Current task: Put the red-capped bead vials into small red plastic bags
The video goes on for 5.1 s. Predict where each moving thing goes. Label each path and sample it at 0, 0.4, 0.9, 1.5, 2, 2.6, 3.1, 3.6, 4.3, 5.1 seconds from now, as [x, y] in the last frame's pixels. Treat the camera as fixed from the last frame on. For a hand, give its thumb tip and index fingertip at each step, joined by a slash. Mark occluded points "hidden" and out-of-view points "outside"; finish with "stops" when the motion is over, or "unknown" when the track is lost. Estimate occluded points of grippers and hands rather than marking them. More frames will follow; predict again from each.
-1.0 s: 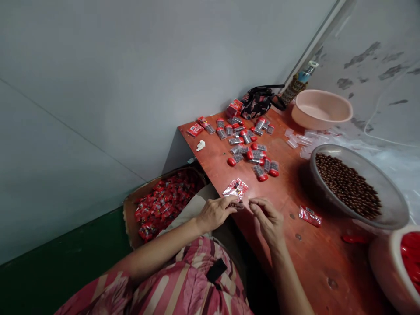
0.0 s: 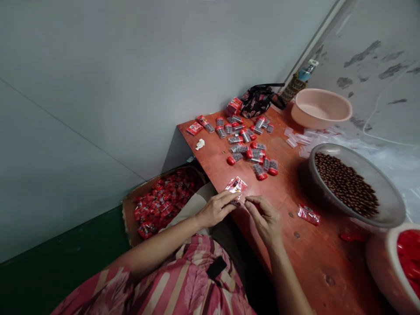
red-capped bead vial: [236, 202] [242, 203] [261, 206] [260, 208] [255, 205] [257, 201] [260, 204] [265, 208] [262, 214] [261, 208]
small red plastic bag: [308, 215] [308, 215] [308, 215] [308, 215] [308, 215] [308, 215] [308, 215] [291, 210] [262, 203] [246, 194]
left hand: [235, 206]/[243, 194] [240, 206]/[245, 201] [257, 208]/[261, 206] [256, 208]/[260, 207] [253, 207]/[258, 204] [255, 201]/[259, 201] [256, 207]/[257, 196] [259, 210]/[260, 201] [262, 199]/[263, 202] [244, 194]/[247, 199]
right hand: [249, 205]/[245, 200] [261, 201]/[256, 193] [267, 211]/[268, 201] [266, 211]/[261, 206] [260, 209]/[256, 200] [250, 206]/[260, 188] [256, 214]/[263, 193] unknown

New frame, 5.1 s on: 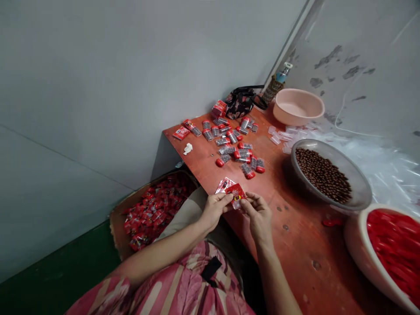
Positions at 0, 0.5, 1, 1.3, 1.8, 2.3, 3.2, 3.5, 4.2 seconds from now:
red-capped bead vial: [251, 207] [251, 204] [240, 209] [239, 208] [238, 207] [239, 206] [235, 203] [235, 203] [237, 195]
left hand: [233, 196]/[237, 200] [230, 191]/[227, 195] [229, 186]/[228, 189] [233, 188]/[232, 191] [236, 188]/[236, 190] [242, 192]/[240, 193] [240, 193]/[241, 193] [239, 195]/[240, 194] [246, 199]/[243, 202]
right hand: [245, 200]/[248, 195] [250, 207]/[253, 211] [241, 216]/[244, 215] [240, 214]/[243, 213] [243, 213]/[244, 211] [243, 211]/[243, 208] [237, 213]/[239, 208] [237, 213]/[239, 208] [242, 210]/[243, 207]

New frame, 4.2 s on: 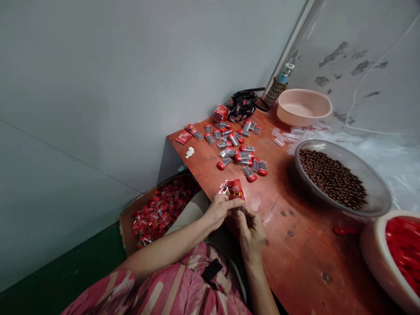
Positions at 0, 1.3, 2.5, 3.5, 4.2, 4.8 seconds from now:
red-capped bead vial: [249, 174] [249, 174] [247, 172] [234, 202] stops
small red plastic bag: hidden [224, 192] [222, 194] [224, 185] [231, 188] [233, 188]
left hand: [243, 201]/[242, 205] [192, 203]/[191, 197] [222, 192]/[221, 197] [224, 183]/[223, 186] [233, 190]/[233, 194] [239, 195]/[237, 198]
right hand: [240, 213]/[242, 210] [234, 206]/[235, 212] [241, 179]/[238, 174] [233, 210]/[234, 209] [235, 207]/[236, 207] [236, 208]/[238, 206]

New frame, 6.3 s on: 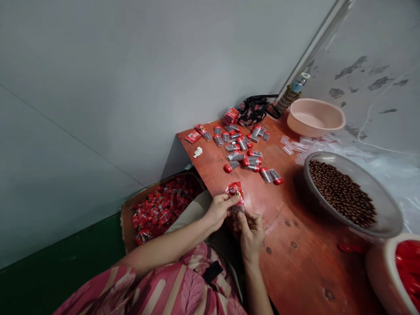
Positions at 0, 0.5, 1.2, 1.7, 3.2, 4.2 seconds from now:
red-capped bead vial: [238, 208] [234, 221] [235, 206] [238, 200] hidden hidden
small red plastic bag: [236, 195] [239, 212] [237, 193] [239, 193] hidden hidden
left hand: [239, 196]/[238, 202] [247, 218]/[236, 220] [243, 198]/[242, 202] [245, 204]/[241, 207] [231, 204]/[233, 192] [234, 195]/[238, 191]
right hand: [241, 215]/[244, 213] [249, 194]/[248, 204] [240, 214]/[239, 212] [244, 213]/[244, 212] [241, 208]/[238, 211] [244, 200]/[246, 195]

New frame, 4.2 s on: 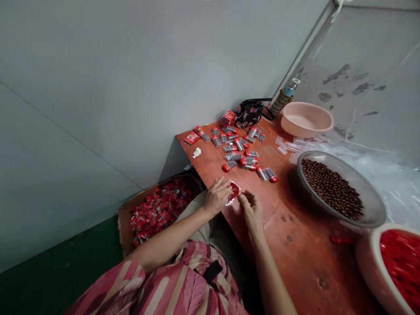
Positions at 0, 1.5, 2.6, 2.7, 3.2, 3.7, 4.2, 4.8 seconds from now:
red-capped bead vial: [261, 173] [239, 204] [238, 202] [238, 202] [238, 200] [235, 200] [234, 200] [188, 186]
small red plastic bag: [233, 192] [230, 187] [237, 188] [238, 189] [237, 190] [234, 190] [233, 191] [186, 184]
left hand: [233, 193]/[236, 189] [232, 183]/[230, 186] [243, 194]/[241, 199] [244, 196]/[241, 201] [244, 197]/[241, 201] [240, 195]/[239, 199] [239, 198]/[237, 201] [193, 193]/[192, 192]
right hand: [241, 196]/[243, 192] [237, 212]/[237, 208] [239, 211]/[239, 208] [240, 210]/[238, 209] [238, 210]/[239, 207] [236, 211]/[238, 207] [238, 211]/[239, 206] [243, 204]/[243, 201]

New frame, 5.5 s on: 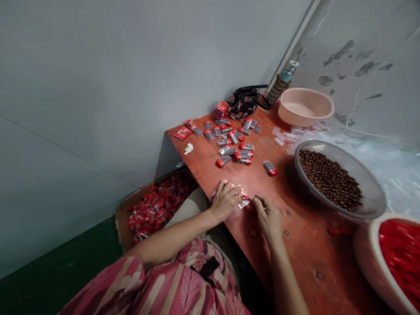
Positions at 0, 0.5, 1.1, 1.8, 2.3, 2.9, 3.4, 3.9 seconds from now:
red-capped bead vial: [270, 168] [270, 168] [269, 175] [238, 202] [241, 203] [248, 201] stops
small red plastic bag: [241, 198] [239, 192] [224, 189] [229, 183] [233, 186] [233, 186] [234, 187] [241, 185]
left hand: [242, 200]/[245, 196] [240, 191]/[242, 195] [229, 186]/[228, 191] [229, 181]/[228, 183] [233, 184]/[233, 186] [233, 185]/[234, 186] [234, 186]/[235, 189] [240, 187]/[242, 190]
right hand: [255, 199]/[254, 196] [246, 190]/[246, 187] [276, 176]/[272, 173] [235, 209]/[234, 208] [237, 210]/[236, 209] [242, 208]/[241, 207] [242, 212]/[241, 211] [242, 210]/[240, 207]

